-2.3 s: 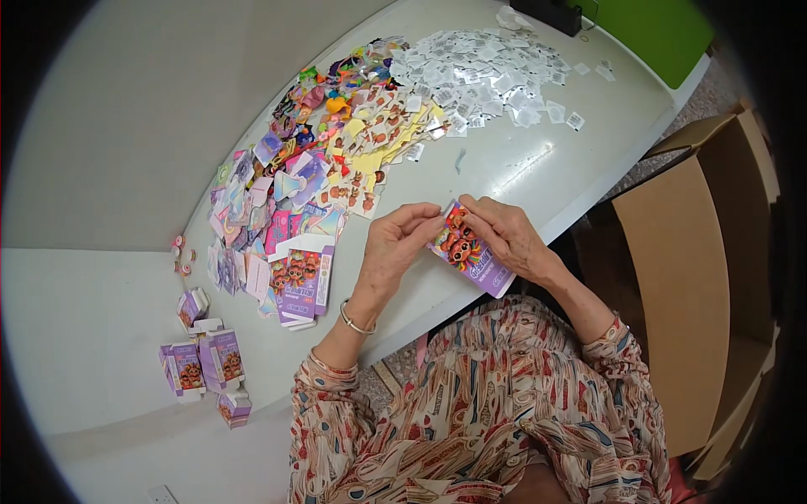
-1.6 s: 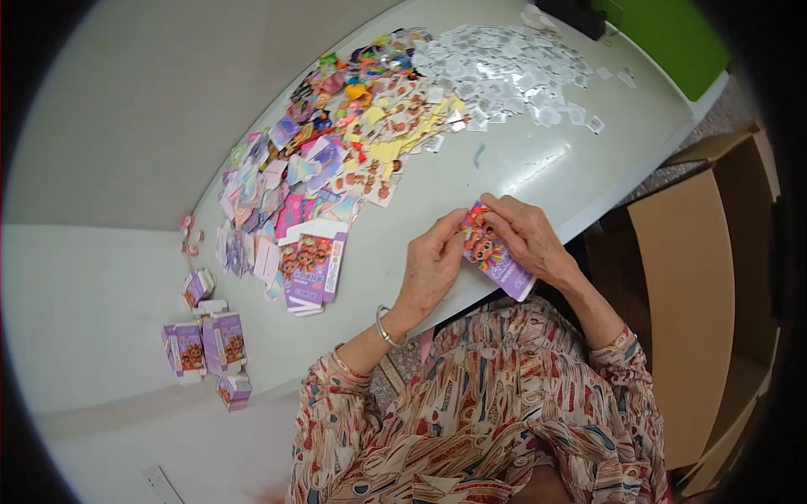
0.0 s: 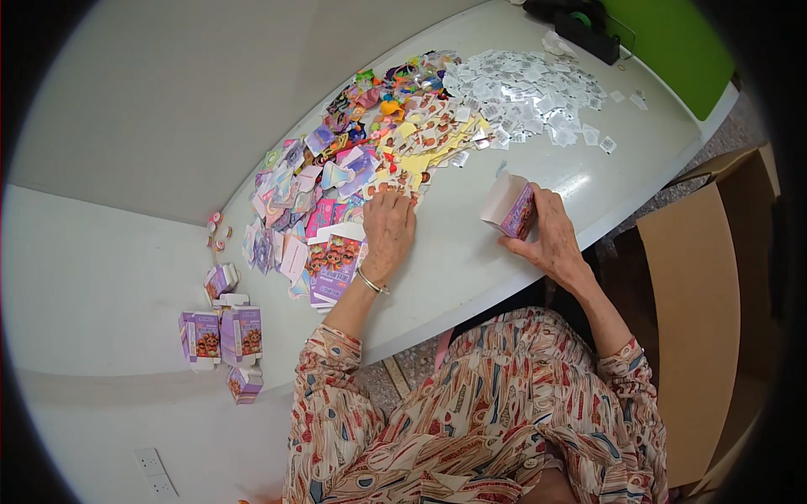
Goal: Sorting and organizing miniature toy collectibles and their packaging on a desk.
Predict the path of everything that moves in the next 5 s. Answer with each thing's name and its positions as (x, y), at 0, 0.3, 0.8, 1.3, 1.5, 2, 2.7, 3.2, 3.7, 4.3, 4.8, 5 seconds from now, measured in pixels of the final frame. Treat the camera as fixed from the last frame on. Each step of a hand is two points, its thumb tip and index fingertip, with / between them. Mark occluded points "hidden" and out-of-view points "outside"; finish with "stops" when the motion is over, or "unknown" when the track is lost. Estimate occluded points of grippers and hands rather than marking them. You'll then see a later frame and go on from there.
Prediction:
purple toy box: (514, 209) (516, 211) (514, 209) (505, 209) (499, 211) (552, 200) (551, 196) (535, 192) (532, 196) (547, 193) (519, 203) (504, 209)
yellow-backed cartoon sticker: hidden hidden hidden (425, 173) (481, 193) hidden hidden hidden hidden hidden hidden hidden
yellow-backed cartoon sticker: hidden hidden hidden hidden hidden hidden (491, 143) (494, 163) (491, 158) (488, 153) (451, 175) (451, 175)
small silver packet: hidden hidden hidden hidden hidden hidden (491, 131) (494, 149) (511, 178) hidden hidden hidden
left hand: (413, 208)/(409, 202) (416, 205)/(411, 202) (411, 198)/(404, 194) (408, 176)/(417, 177) (458, 189)/(460, 182) (490, 142)/(488, 137) (485, 126)/(488, 125) (487, 137)/(493, 140) (511, 167)/(510, 164) (486, 137)/(483, 135) (343, 170)/(324, 164) (356, 176)/(328, 167)
right hand: (508, 242)/(529, 183) (509, 241)/(530, 184) (509, 239)/(530, 182) (504, 243)/(525, 187) (501, 246)/(523, 189) (542, 233)/(576, 188) (541, 232)/(573, 193) (532, 229)/(560, 195) (532, 233)/(559, 197) (535, 230)/(560, 189) (505, 240)/(527, 181) (498, 246)/(521, 184)

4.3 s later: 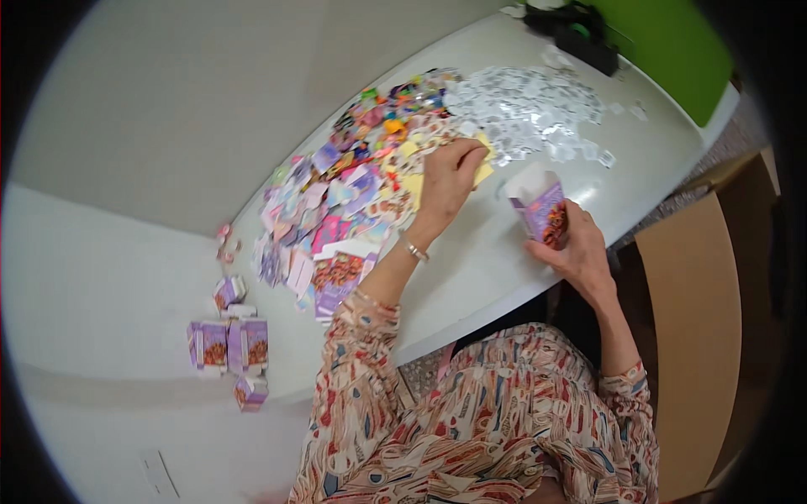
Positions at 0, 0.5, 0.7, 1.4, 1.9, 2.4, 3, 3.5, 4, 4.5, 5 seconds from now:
purple toy box: (543, 209) (513, 221) (499, 228) (484, 234) (487, 228) (495, 231) (489, 232) (487, 229) (492, 226) (495, 230) (504, 228)
yellow-backed cartoon sticker: (483, 173) (448, 194) stops
orange plastic toy: (395, 126) (395, 126) (395, 126) (395, 126) (395, 126) (395, 126) (398, 129) (389, 128) (466, 208) (484, 211) (500, 212)
left hand: (482, 156)/(480, 154) (346, 189)/(328, 184) (359, 195)/(332, 186) (343, 173)/(338, 178) (421, 194)/(415, 188) (437, 169)/(439, 161) (396, 124)/(392, 114) (372, 125)/(380, 120) (451, 202)/(452, 189) (469, 204)/(473, 193) (490, 216)/(492, 198)
right hand: (531, 247)/(556, 205) (502, 258)/(524, 199) (495, 263)/(518, 202) (481, 263)/(505, 208) (480, 260)/(509, 206) (486, 261)/(515, 209) (480, 262)/(508, 213) (479, 258)/(507, 208) (482, 258)/(509, 213) (490, 260)/(512, 221) (488, 256)/(517, 213)

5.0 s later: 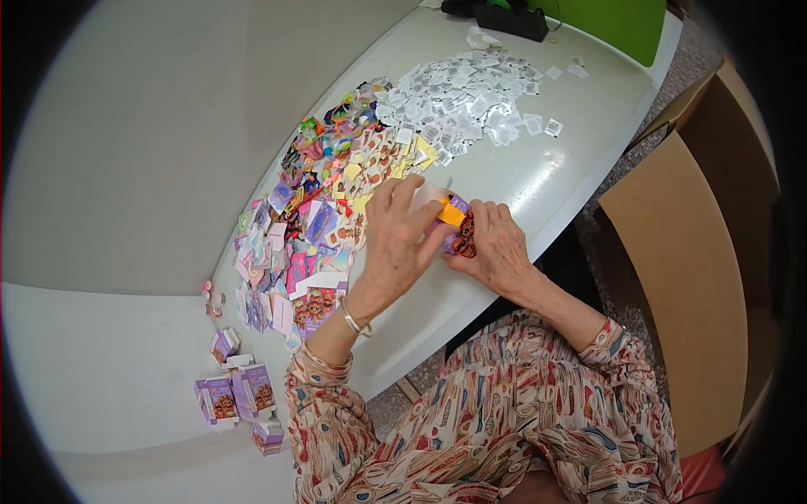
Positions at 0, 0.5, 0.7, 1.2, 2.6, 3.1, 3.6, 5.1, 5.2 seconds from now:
purple toy box: (459, 228) (457, 230) (454, 235) (460, 232) (481, 236) (512, 188) (528, 188) stops
purple toy box: (317, 307) (317, 307) (317, 307) (317, 307) (317, 307) (324, 308) (391, 270) (455, 265) (453, 261)
left hand: (441, 221)/(438, 203) (435, 213)/(436, 201) (434, 216)/(438, 198) (442, 223)/(445, 206) (468, 245)/(468, 213) (346, 315)/(308, 291) (371, 267)/(366, 261) (447, 257)/(445, 232) (447, 255)/(436, 222)
right hand: (453, 258)/(470, 209) (454, 261)/(472, 204) (455, 262)/(467, 192) (464, 254)/(464, 197) (475, 251)/(468, 195) (497, 201)/(504, 143) (410, 298)/(420, 244) (454, 288)/(464, 252) (456, 283)/(464, 251)

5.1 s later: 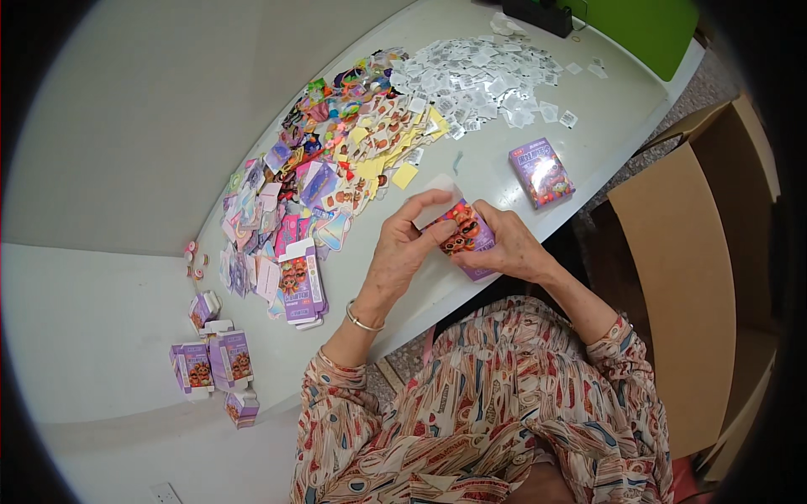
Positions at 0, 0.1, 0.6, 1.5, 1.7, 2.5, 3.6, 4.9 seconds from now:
purple toy box: (465, 236) (464, 232) (479, 239) (489, 245) (486, 247) (488, 253) (465, 217) (485, 217)
yellow-backed cartoon sticker: (405, 175) (405, 175) (405, 175) (405, 175) (405, 175) (405, 175) (405, 175) (458, 207)
left hand: (453, 229)/(453, 204) (453, 227)/(445, 194) (442, 240)/(447, 217) (454, 237)/(454, 202) (447, 225)/(455, 213) (446, 239)/(456, 222) (436, 218)/(446, 208) (448, 210)/(449, 204)
right hand: (457, 263)/(469, 227) (458, 258)/(468, 227) (471, 250)/(459, 227) (475, 254)/(471, 234) (477, 259)/(471, 236) (475, 263)/(476, 243) (514, 220)/(490, 172) (491, 252)/(506, 204)

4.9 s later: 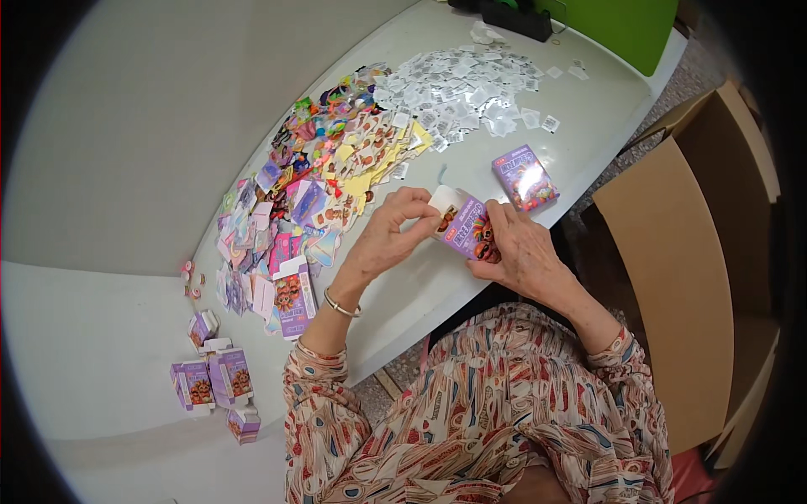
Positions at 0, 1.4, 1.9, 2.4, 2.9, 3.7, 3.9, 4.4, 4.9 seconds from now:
purple toy box: (470, 228) (490, 223) (485, 223) (492, 223) (495, 223) (445, 223) (451, 222) (446, 215) (440, 223)
purple-blue picture card: (308, 203) (308, 203) (308, 203) (308, 203) (308, 203) (313, 198) (313, 197) (357, 183) (417, 211)
left hand: (435, 222)/(436, 217) (422, 134)/(422, 138) (445, 173)/(454, 169) (434, 144)/(436, 140) (418, 133)/(417, 130) (319, 210)/(305, 196) (318, 211)/(300, 196) (325, 184)/(326, 179) (409, 203)/(410, 196)
right hand: (480, 262)/(493, 213) (496, 259)/(520, 220) (490, 260)/(514, 223) (494, 260)/(520, 216) (494, 259)/(522, 214) (449, 260)/(467, 199) (449, 253)/(467, 195) (452, 247)/(464, 187) (454, 257)/(457, 197)

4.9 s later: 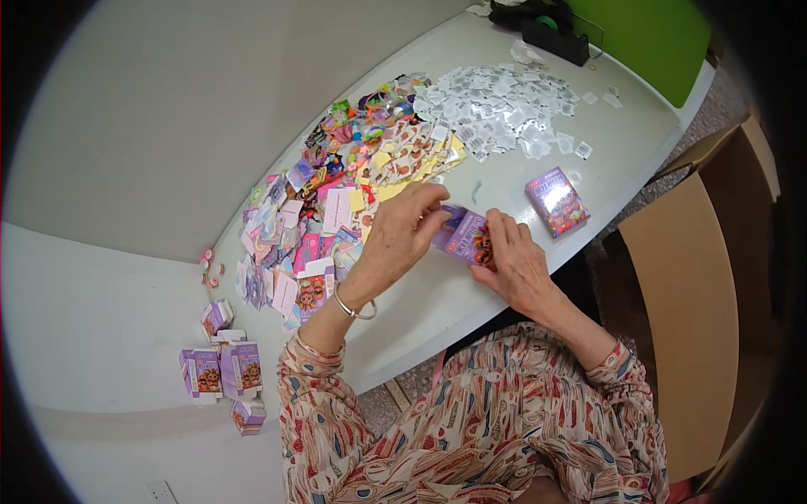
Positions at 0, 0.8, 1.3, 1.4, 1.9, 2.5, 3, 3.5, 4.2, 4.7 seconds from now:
purple-blue picture card: (449, 224) (458, 210) (455, 207) (456, 204) (460, 205) (457, 210) (459, 214) (466, 213) (475, 213) (486, 209)
colorful bead bracelet: hidden hidden (363, 145) (396, 154) (453, 210) (438, 198) (447, 206) (461, 213) (458, 219) (472, 218)
left hand: (442, 217)/(443, 209) (382, 128)/(371, 122) (360, 137)/(364, 132) (383, 154)/(388, 145) (443, 210)/(441, 199) (423, 202)/(422, 190) (433, 214)/(431, 202) (448, 223)/(446, 214) (442, 216)/(438, 209) (464, 224)/(464, 212)
right hand: (479, 272)/(488, 214) (475, 258)/(494, 209) (474, 257)/(495, 206) (473, 256)/(496, 205) (471, 265)/(496, 218) (474, 267)/(496, 218) (477, 267)/(497, 215) (478, 273)/(498, 221) (482, 273)/(504, 219) (484, 274)/(504, 220)

